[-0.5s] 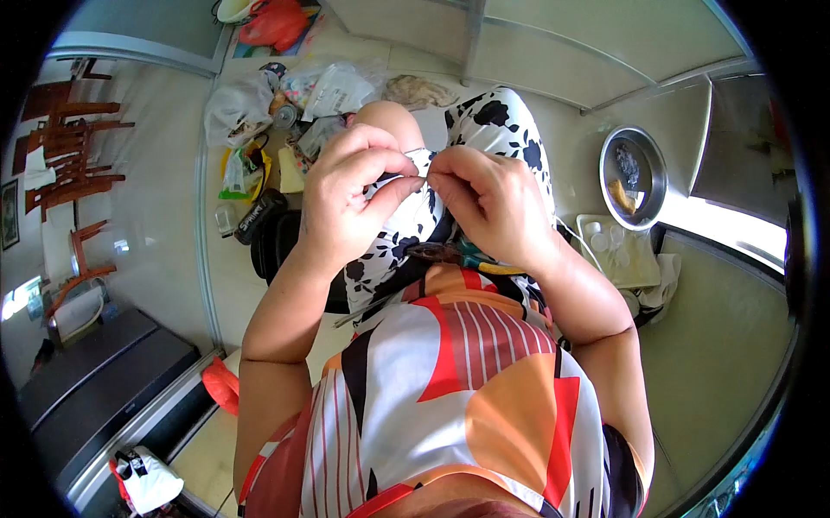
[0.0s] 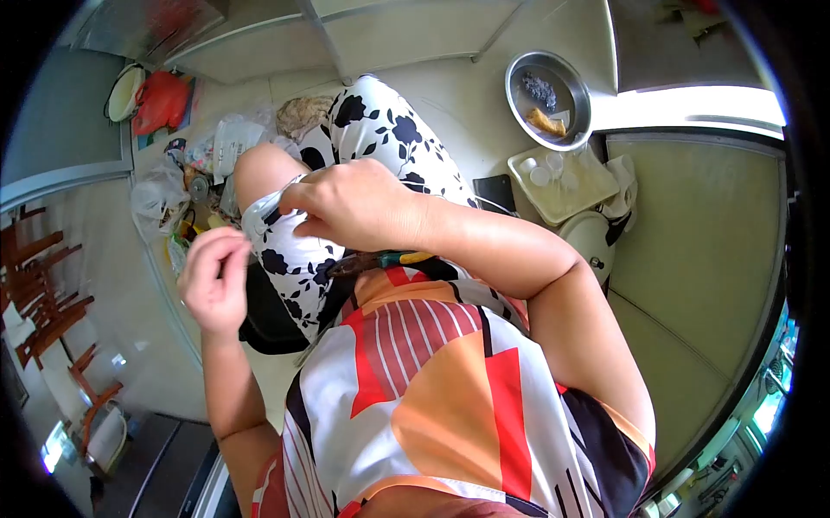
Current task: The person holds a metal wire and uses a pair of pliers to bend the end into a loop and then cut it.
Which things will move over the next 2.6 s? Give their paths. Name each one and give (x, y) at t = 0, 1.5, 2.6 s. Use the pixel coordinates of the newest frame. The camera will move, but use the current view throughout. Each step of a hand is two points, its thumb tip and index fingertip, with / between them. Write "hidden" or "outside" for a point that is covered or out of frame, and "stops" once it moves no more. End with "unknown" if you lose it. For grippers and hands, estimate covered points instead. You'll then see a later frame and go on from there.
thin metal wire: (276, 207) (392, 190) (339, 82)
left hand: (241, 247)/(237, 242) (380, 205)/(378, 187) (264, 96)/(267, 93)
right hand: (304, 229)/(304, 209) (409, 194)/(411, 183) (422, 60)/(423, 64)

